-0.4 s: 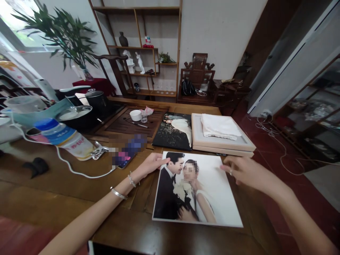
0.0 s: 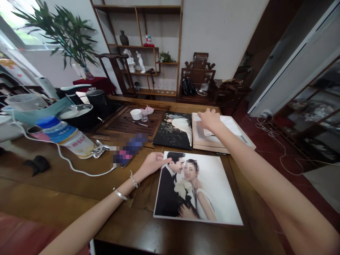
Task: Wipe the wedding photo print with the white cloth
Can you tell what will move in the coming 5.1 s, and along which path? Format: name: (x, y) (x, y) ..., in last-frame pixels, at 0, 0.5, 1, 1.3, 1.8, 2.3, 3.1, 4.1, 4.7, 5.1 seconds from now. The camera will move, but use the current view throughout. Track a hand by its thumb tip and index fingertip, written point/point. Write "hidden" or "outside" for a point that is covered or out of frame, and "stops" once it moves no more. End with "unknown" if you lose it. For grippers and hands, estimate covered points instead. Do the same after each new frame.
white cloth: (225, 125) (224, 127) (224, 124) (228, 138) (232, 142) (231, 153) (217, 169) (220, 182) (220, 170) (224, 194)
left hand: (172, 160)/(167, 162) (172, 156)/(168, 154) (175, 170)/(168, 149) (173, 168)/(172, 152) (173, 166)/(176, 156) (176, 173)/(177, 156) (176, 172)/(179, 158) (177, 174)/(180, 158) unknown
right hand: (198, 122)/(201, 116) (201, 125)/(205, 123) (217, 124)/(214, 123) (223, 142)/(225, 139) (221, 148)/(220, 146) (236, 168)/(230, 168) (207, 184)/(207, 186) (217, 199)/(212, 203) (220, 184)/(214, 186) (229, 224)/(223, 229)

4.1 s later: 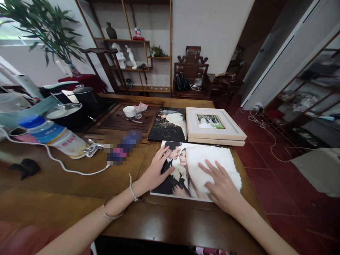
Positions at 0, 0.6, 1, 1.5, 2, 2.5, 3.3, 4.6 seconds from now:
white cloth: (213, 169) (213, 159) (217, 181) (209, 160) (213, 189) (206, 155) (194, 177) (205, 169)
right hand: (211, 186)/(207, 190) (213, 173)/(208, 174) (222, 207)/(216, 212) (212, 179)/(206, 180) (218, 218)/(213, 223) (206, 171)/(200, 171) (203, 197)/(194, 197) (205, 193)/(197, 193)

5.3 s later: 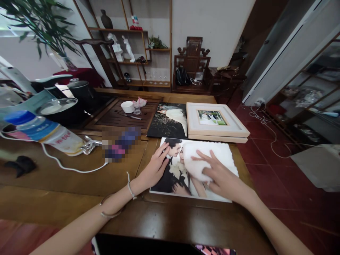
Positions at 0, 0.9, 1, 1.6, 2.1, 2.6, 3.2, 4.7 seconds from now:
white cloth: (209, 160) (212, 166) (213, 182) (211, 151) (210, 191) (208, 154) (207, 186) (214, 194)
right hand: (214, 181)/(206, 183) (215, 190)/(208, 192) (222, 212)/(210, 213) (212, 167)/(204, 168) (227, 224)/(211, 227) (209, 170)/(204, 172) (219, 219)/(208, 220) (225, 227)/(214, 228)

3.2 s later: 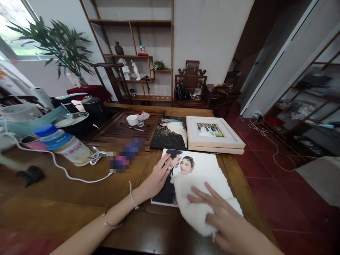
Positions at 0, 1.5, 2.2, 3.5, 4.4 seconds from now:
white cloth: (206, 197) (213, 205) (208, 168) (194, 182) (212, 170)
right hand: (219, 231)/(207, 232) (225, 239)/(214, 240) (206, 183)/(206, 188) (195, 205)/(182, 199) (208, 186)/(203, 185)

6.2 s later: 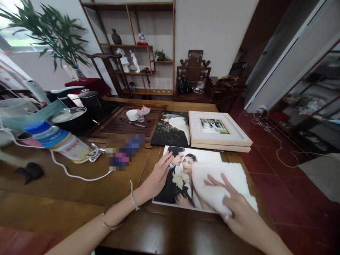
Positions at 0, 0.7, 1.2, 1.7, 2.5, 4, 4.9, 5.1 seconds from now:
white cloth: (222, 185) (214, 159) (207, 188) (207, 166) (201, 156) (203, 168) (216, 161) (218, 173)
right hand: (228, 211)/(223, 215) (211, 170)/(209, 175) (215, 216)/(204, 217) (204, 184)/(198, 185) (197, 167)/(191, 168) (201, 182)/(203, 188) (215, 173)/(212, 177) (223, 193)/(219, 198)

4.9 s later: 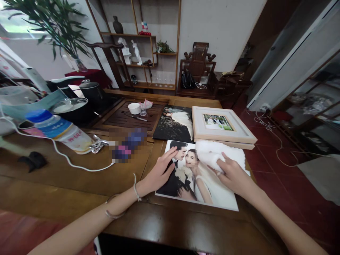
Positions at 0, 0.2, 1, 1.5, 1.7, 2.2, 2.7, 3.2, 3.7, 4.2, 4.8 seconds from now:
white cloth: (220, 157) (221, 169) (219, 156) (225, 194) (223, 166) (223, 183) (219, 164) (222, 176) (218, 173) (216, 170) (214, 160)
right hand: (218, 169)/(215, 172) (225, 188)/(221, 192) (220, 168)/(214, 169) (239, 222)/(229, 220) (227, 181)/(225, 187) (234, 207)/(227, 210) (222, 175)/(222, 181) (231, 197)/(227, 202) (223, 186)/(222, 191) (221, 190)/(214, 194) (215, 172)/(209, 174)

